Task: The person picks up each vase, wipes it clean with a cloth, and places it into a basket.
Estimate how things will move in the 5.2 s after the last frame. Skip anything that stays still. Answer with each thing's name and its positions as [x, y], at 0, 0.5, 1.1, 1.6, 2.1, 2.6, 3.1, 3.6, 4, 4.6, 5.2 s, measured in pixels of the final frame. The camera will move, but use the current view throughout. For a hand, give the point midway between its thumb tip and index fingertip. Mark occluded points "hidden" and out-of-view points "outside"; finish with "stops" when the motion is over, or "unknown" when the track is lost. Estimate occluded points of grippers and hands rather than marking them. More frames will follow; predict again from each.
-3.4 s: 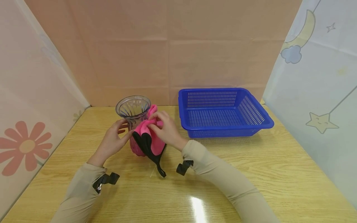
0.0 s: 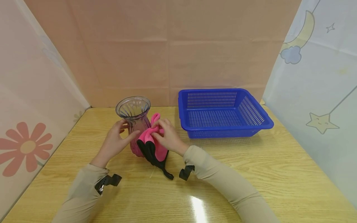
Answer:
pink and black cloth: [153, 144] [153, 145] [154, 145] [153, 143] [151, 140] [149, 135] [150, 131] [150, 127] [150, 129] [148, 134] [149, 139]
right hand: [153, 132] [154, 133] [153, 132] [152, 130] [150, 125] [149, 121] [151, 117] [153, 113] [152, 114] [149, 120] [148, 125]

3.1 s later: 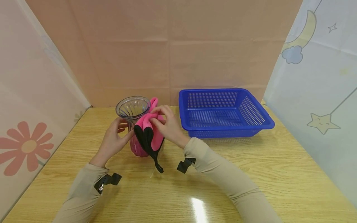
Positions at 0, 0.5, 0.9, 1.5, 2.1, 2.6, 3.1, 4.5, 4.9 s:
pink and black cloth: [151, 131] [151, 127] [150, 129] [149, 134] [150, 139] [151, 142] [152, 144] [149, 136] [149, 133]
right hand: [152, 117] [154, 113] [153, 114] [149, 120] [148, 125] [151, 129] [152, 131] [148, 121] [150, 119]

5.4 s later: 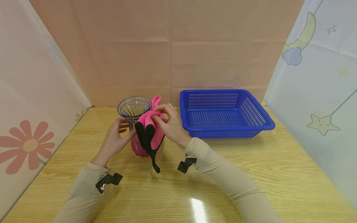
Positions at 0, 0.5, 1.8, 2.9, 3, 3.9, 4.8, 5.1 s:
pink and black cloth: [151, 129] [151, 131] [151, 138] [152, 142] [152, 143] [152, 143] [151, 139] [151, 137]
right hand: [154, 114] [153, 117] [150, 125] [152, 129] [152, 130] [153, 130] [151, 125] [151, 123]

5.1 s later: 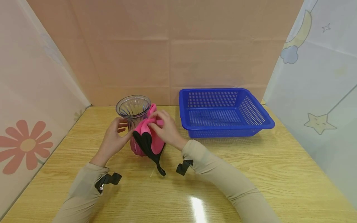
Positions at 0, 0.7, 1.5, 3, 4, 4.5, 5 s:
right hand: [150, 122] [151, 117] [150, 117] [151, 126] [153, 129] [153, 129] [152, 124]

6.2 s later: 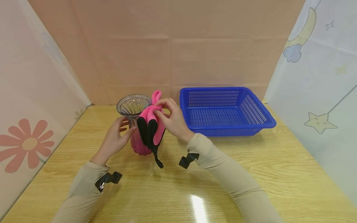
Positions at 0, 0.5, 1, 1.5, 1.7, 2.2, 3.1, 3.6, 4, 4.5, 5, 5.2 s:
pink and black cloth: [152, 124] [152, 125] [151, 131] [151, 135] [151, 136] [153, 139] [155, 142] [155, 142] [153, 139] [152, 135] [151, 131] [152, 129]
right hand: [156, 109] [154, 111] [151, 117] [150, 121] [151, 122] [153, 125] [155, 129] [155, 129] [153, 126] [151, 122] [151, 117] [153, 115]

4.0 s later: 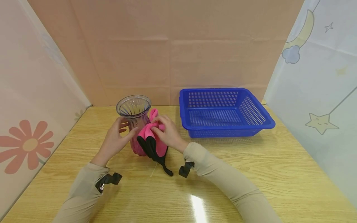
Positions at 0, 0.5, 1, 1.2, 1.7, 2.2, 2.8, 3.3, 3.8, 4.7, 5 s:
pink and black cloth: [153, 140] [151, 136] [151, 131] [151, 129] [151, 129] [150, 133] [151, 137] [153, 140] [154, 141] [151, 134] [151, 132]
right hand: [153, 127] [151, 123] [151, 118] [152, 115] [152, 115] [150, 119] [151, 123] [153, 127] [154, 128] [151, 121] [151, 118]

